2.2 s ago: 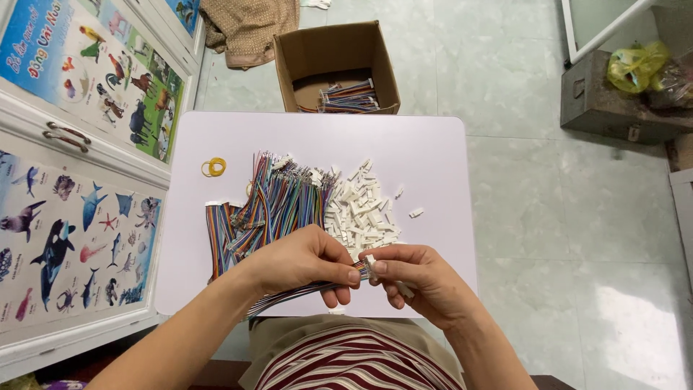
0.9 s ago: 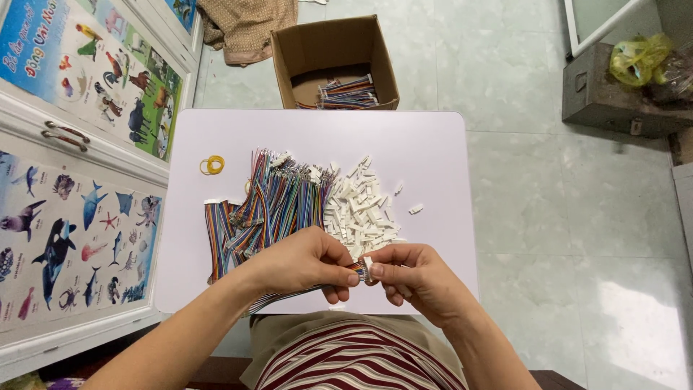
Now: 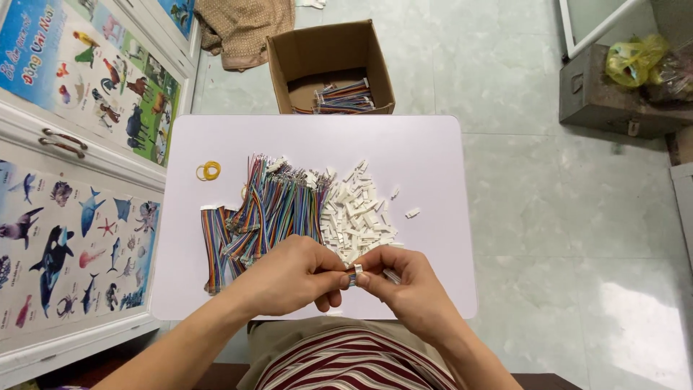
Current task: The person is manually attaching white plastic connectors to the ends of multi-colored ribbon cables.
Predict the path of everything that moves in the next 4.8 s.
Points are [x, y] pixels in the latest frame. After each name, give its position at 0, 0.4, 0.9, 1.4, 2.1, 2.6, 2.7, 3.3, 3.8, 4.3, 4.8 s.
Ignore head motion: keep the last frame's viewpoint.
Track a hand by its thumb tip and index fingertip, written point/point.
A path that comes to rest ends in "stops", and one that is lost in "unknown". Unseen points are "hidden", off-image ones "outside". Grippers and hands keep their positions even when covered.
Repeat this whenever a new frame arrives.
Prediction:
multi-colored ribbon cable: [344, 275] [357, 266] [351, 266] [283, 280] [234, 286] [175, 281] [171, 284] [191, 245] [160, 227] stops
white plastic connector: [358, 270] [367, 259] [364, 257] [353, 262] [321, 266] [288, 261] [281, 264] [205, 205] [196, 195] stops
white plastic connector: [335, 312] [335, 312] [335, 312] [335, 312] [335, 312] [335, 312] [335, 312] [344, 301] hidden hidden hidden
handful of white connectors: [391, 276] [389, 277] [386, 278] [384, 278] [359, 287] hidden hidden hidden hidden [373, 284] [351, 278]
left hand: [345, 278]/[342, 294] [358, 270]/[349, 287] [353, 267]/[347, 278] [325, 276]/[328, 266] [311, 283]/[302, 276] [293, 277]/[285, 269] [288, 281]/[281, 272] [218, 235]/[209, 226] [269, 246]/[265, 231] [298, 258]/[295, 244] [311, 249]/[315, 247]
right hand: [359, 279]/[357, 275] [369, 264]/[368, 261] [364, 262]/[364, 258] [360, 255]/[359, 255] [336, 260]/[336, 259] [314, 260]/[313, 261] [311, 261]/[309, 262] [344, 297]/[350, 285] [345, 277]/[350, 282] [377, 263]/[368, 263] [336, 253]/[335, 267]

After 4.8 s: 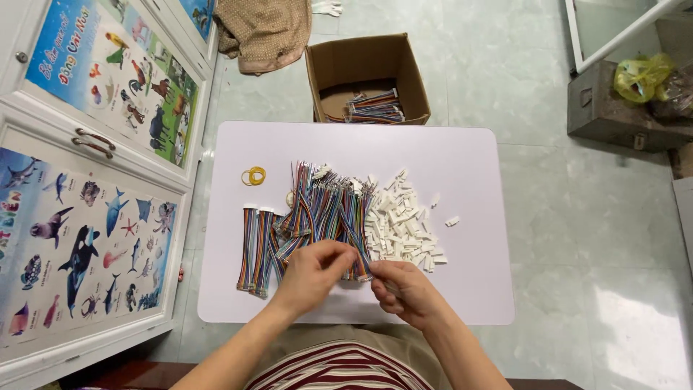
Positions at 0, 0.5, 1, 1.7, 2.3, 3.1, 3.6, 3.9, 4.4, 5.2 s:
multi-colored ribbon cable: [356, 235] [351, 216] [338, 216] [348, 222] [345, 236] [340, 292] [337, 290] [323, 281] [323, 306] [312, 305]
handful of white connectors: [392, 288] hidden hidden hidden hidden hidden hidden [395, 276] [395, 301] [403, 305]
left hand: [352, 259]/[353, 257] [365, 266]/[379, 256] [347, 219]/[365, 231] [348, 216]/[363, 215] [331, 197]/[345, 208] [369, 253]/[374, 258] [371, 250]/[381, 257] [349, 245]/[360, 250] [363, 281]/[371, 287] [360, 295]/[358, 304]
right hand: [376, 263]/[375, 277] [368, 270]/[361, 274] [363, 272]/[358, 280] [370, 277]/[367, 286] [365, 288]/[361, 298] [380, 231]/[367, 232] [383, 233]/[374, 236] [401, 254]/[388, 238] [383, 276]/[375, 270] [383, 284]/[374, 282]

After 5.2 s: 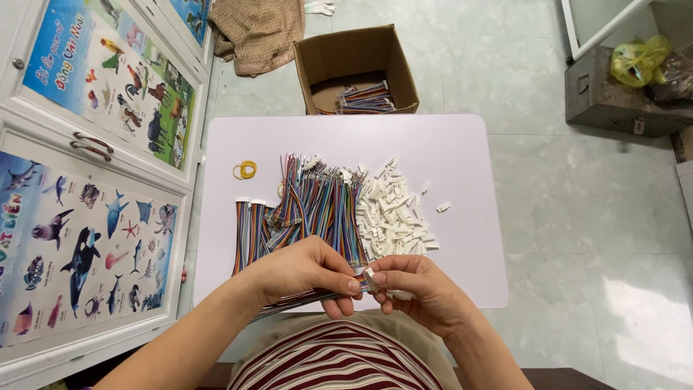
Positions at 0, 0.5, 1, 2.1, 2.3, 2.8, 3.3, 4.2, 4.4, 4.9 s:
multi-colored ribbon cable: [309, 296] [308, 295] [309, 295] [353, 276] [352, 273] [341, 266] [268, 257] [249, 255] stops
white plastic connector: [369, 274] [370, 273] [368, 266] [365, 272] [363, 268] [364, 259] [309, 235] [259, 214] stops
handful of white connectors: [400, 295] [402, 294] [404, 293] hidden hidden hidden hidden [388, 285] [370, 275] hidden
left hand: [356, 285]/[355, 294] [357, 285]/[354, 295] [356, 281]/[354, 292] [351, 277]/[346, 294] [353, 275]/[345, 295] [352, 273]/[340, 285] [298, 248]/[300, 254] [333, 258]/[327, 258] [346, 255]/[337, 255] [358, 262]/[364, 249]
right hand: [379, 275]/[371, 273] [379, 273]/[371, 272] [377, 270]/[369, 269] [369, 276]/[366, 271] [364, 274]/[361, 269] [369, 261]/[366, 260] [371, 250]/[363, 248] [374, 250]/[362, 255] [359, 241]/[352, 258] [372, 260]/[376, 269]

